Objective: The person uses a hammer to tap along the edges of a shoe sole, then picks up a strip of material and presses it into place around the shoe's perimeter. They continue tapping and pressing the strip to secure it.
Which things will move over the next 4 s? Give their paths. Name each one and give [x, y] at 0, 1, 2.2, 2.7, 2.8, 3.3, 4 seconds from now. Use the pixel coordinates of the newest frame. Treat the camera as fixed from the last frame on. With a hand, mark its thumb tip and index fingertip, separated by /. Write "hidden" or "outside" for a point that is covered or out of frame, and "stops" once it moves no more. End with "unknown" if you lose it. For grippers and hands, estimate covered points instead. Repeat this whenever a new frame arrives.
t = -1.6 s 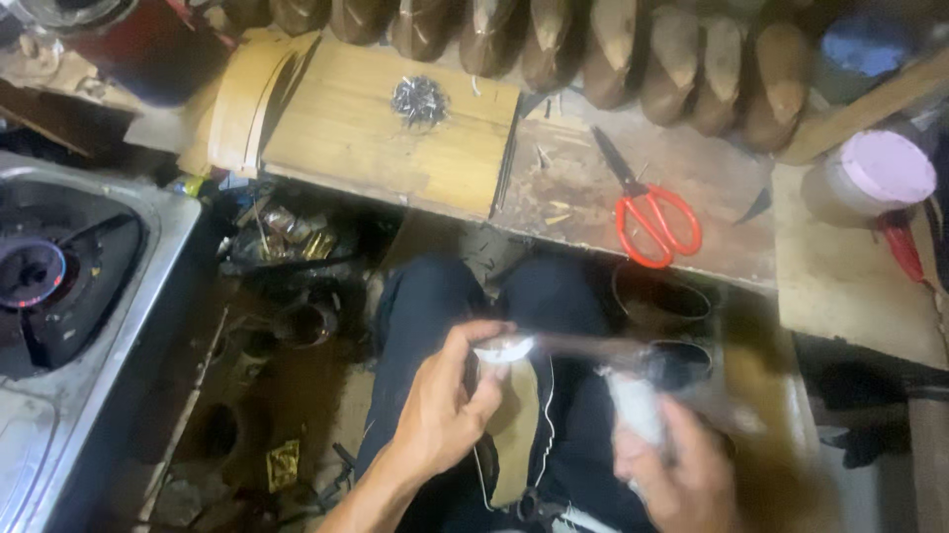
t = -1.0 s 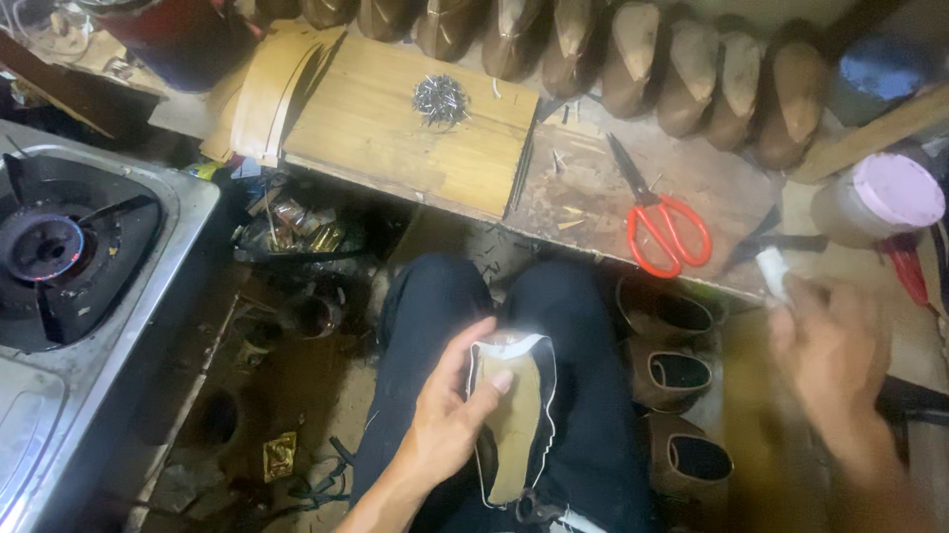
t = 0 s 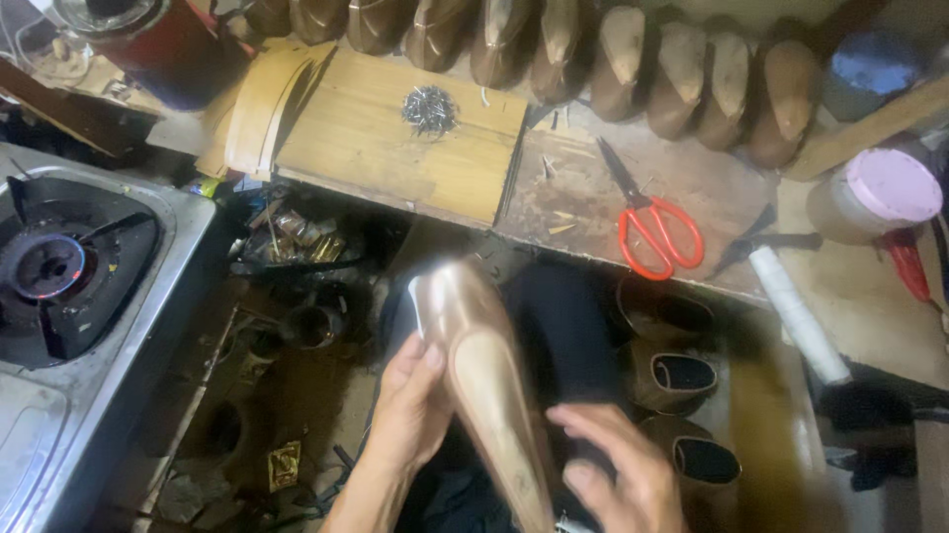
brown shoe on a last: [482, 385] [518, 468] [489, 325] [494, 339] [495, 339] [492, 344] [486, 333]
pincers with white-wrapped handles: [569, 526] [569, 526] [559, 498] [631, 388] [661, 369] [595, 369] [582, 326]
left hand: [439, 353]/[458, 321] [463, 434]/[488, 435] [548, 362]/[532, 316] [549, 372]/[536, 335] [548, 371]/[534, 337] [545, 372]/[535, 343] [538, 348]/[530, 327]
right hand: [562, 454]/[561, 397] [579, 455]/[572, 447] [567, 512]/[557, 482] [623, 409]/[616, 357] [649, 391]/[646, 328] [594, 382]/[577, 376] [571, 341]/[576, 339]

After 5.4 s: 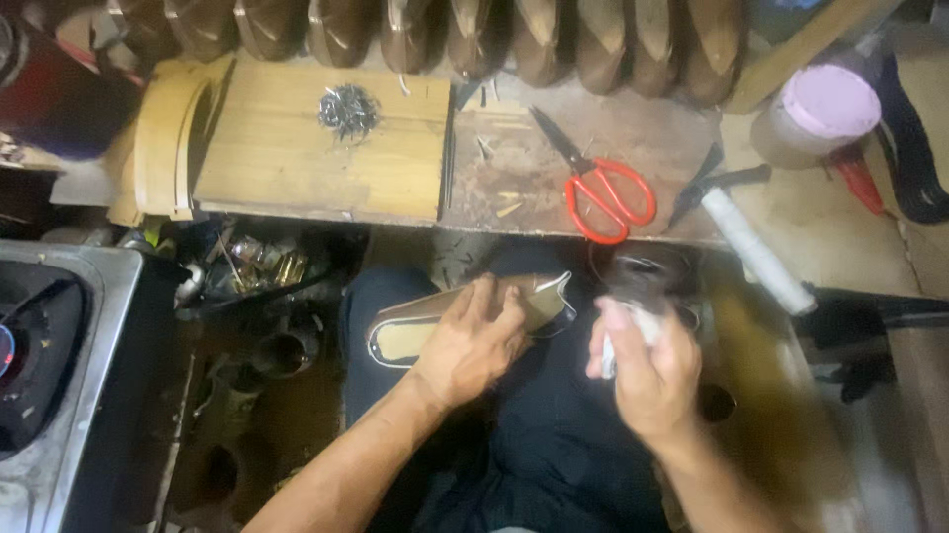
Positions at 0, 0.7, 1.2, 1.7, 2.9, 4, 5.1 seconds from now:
brown shoe on a last: [466, 321] [467, 317] [460, 329] [485, 320] [495, 316] [492, 309] [495, 308]
pincers with white-wrapped handles: [635, 308] [624, 336] [616, 345] [497, 411] [501, 391] [497, 366] [498, 358]
left hand: [526, 344]/[515, 308] [526, 343]/[515, 329] [563, 303]/[551, 285] [426, 380]/[412, 338] [437, 391]/[437, 345] [438, 358]/[442, 322] [451, 358]/[441, 313]
right hand: [588, 308]/[580, 322] [566, 318]/[564, 336] [604, 349]/[592, 359] [499, 419]/[487, 418] [503, 411]/[502, 388] [494, 374]/[489, 353] [501, 373]/[507, 363]

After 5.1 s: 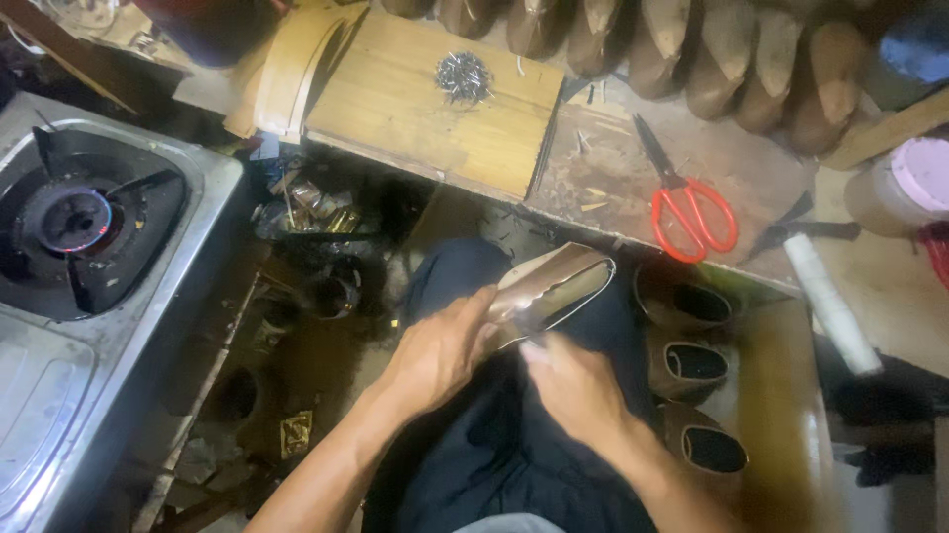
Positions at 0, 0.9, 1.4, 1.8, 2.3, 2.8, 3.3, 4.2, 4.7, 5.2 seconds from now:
brown shoe on a last: [541, 295] [527, 298] [570, 364] [531, 346] [524, 321] [204, 232] [129, 210] [486, 371] [544, 388] [543, 389]
pincers with white-wrapped handles: [534, 341] [605, 330] [689, 378] [600, 461] [629, 419] [309, 245] [159, 170] [572, 370] [592, 363] [589, 347]
left hand: [487, 330]/[488, 286] [473, 336]/[479, 288] [473, 328]/[466, 261] [486, 316]/[485, 297] [442, 297]/[477, 274] [493, 303]/[514, 285] [503, 302]/[519, 276] [466, 334]/[452, 277] [561, 359]/[530, 285] [570, 363]/[549, 287]
right hand: [534, 355]/[541, 348] [595, 343]/[595, 342] [635, 397]/[644, 362] [584, 431]/[604, 398] [589, 386]/[612, 360] [323, 260]/[284, 211] [179, 192]/[152, 154] [561, 379]/[554, 365] [602, 386]/[582, 356] [625, 377]/[588, 319]

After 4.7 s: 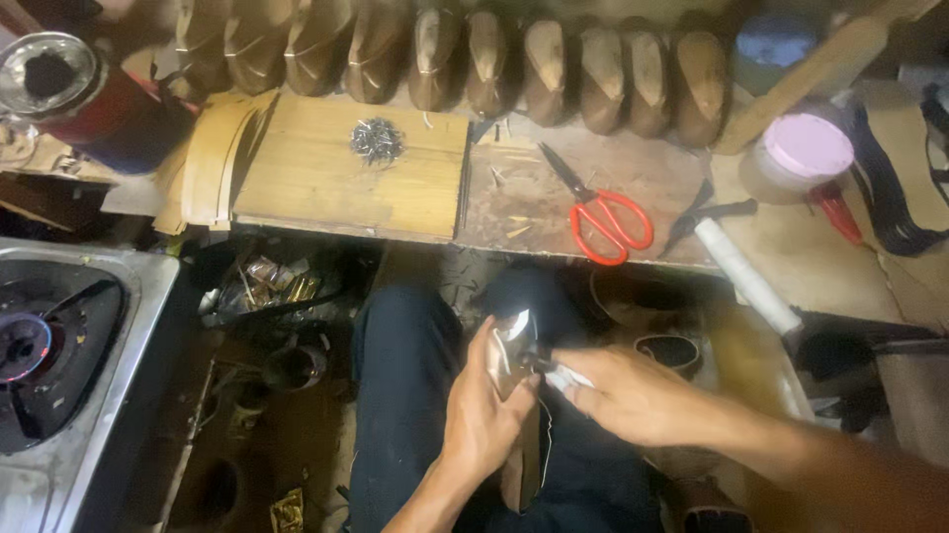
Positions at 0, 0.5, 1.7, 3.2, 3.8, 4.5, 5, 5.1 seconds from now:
pincers with white-wrapped handles: [560, 376] [557, 360] [565, 363] [588, 368] [584, 362] [590, 348] [581, 315] [597, 333]
left hand: [530, 379]/[487, 314] [542, 381]/[508, 311] [523, 339]/[524, 315] [517, 354]/[517, 320] [541, 356]/[534, 320] [535, 349]/[534, 321] stops
right hand: [574, 396]/[551, 372] [597, 382]/[550, 334] [574, 381]/[560, 340] [579, 383]/[578, 386] [608, 390]/[583, 338] [571, 359]/[576, 320] [565, 333]/[572, 314] [578, 355]/[582, 350]

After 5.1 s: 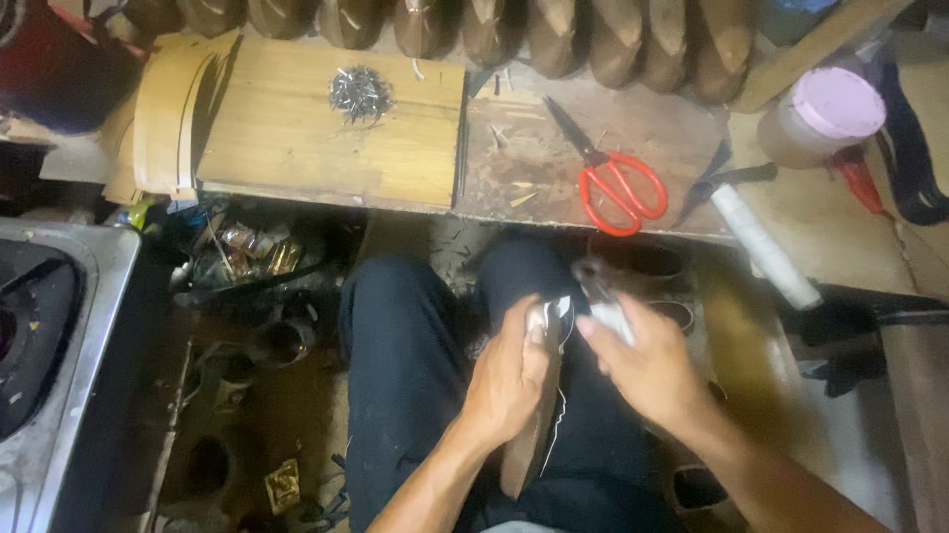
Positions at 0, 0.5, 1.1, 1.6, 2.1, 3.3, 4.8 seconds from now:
brown shoe on a last: [535, 397] [547, 402] [544, 404] [529, 403] [533, 403] [547, 412] [553, 418]
pincers with white-wrapped handles: [605, 308] [605, 367] [599, 343] [580, 348] [583, 348] [598, 362] [604, 394]
left hand: [538, 330]/[534, 297] [557, 343]/[546, 296] [560, 340]/[549, 296] [542, 324]/[541, 298] [542, 326]/[544, 293] [561, 360]/[553, 311] [569, 387]/[567, 326]
right hand: [586, 332]/[589, 325] [608, 380]/[587, 349] [632, 373]/[592, 318] [586, 371]/[579, 320] [591, 371]/[584, 320] [604, 392]/[591, 343] [610, 422]/[611, 392]

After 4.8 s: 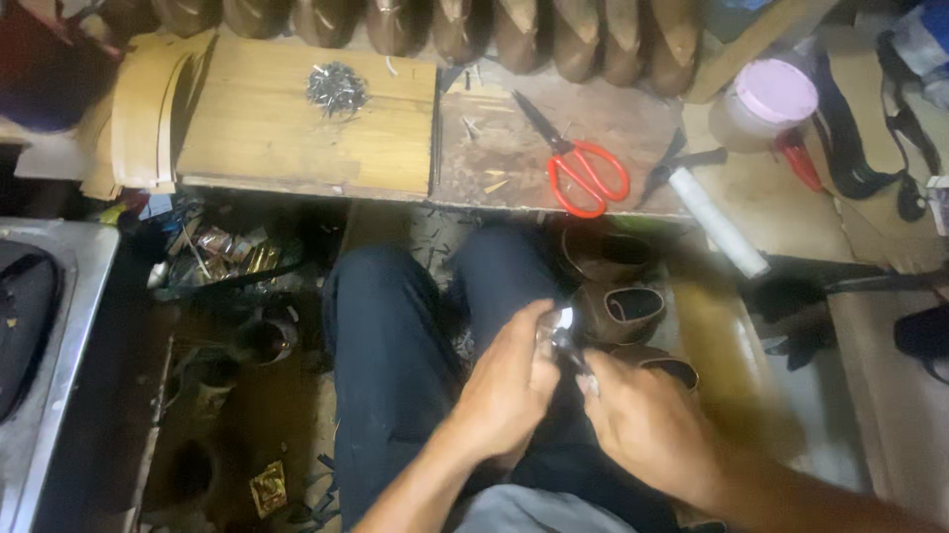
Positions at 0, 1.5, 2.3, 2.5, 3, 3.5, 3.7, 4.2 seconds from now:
brown shoe on a last: [531, 388] [534, 394] [516, 405] [526, 404] [522, 410] [523, 408] [519, 399] [482, 371]
pincers with white-wrapped handles: [578, 366] [590, 379] [554, 405] [569, 413] [580, 416] [579, 405] [569, 385] [562, 304]
left hand: [544, 358]/[542, 302] [554, 373]/[543, 319] [515, 354]/[524, 329] [525, 367]/[529, 333] [504, 382]/[507, 339] [520, 389]/[517, 344] [510, 373]/[503, 331] [441, 294]/[444, 270]
right hand: [584, 391]/[585, 364] [591, 402]/[586, 381] [558, 427]/[552, 382] [571, 436]/[558, 396] [582, 434]/[582, 425] [573, 425]/[577, 422] [570, 405]/[565, 405] [554, 317]/[553, 304]

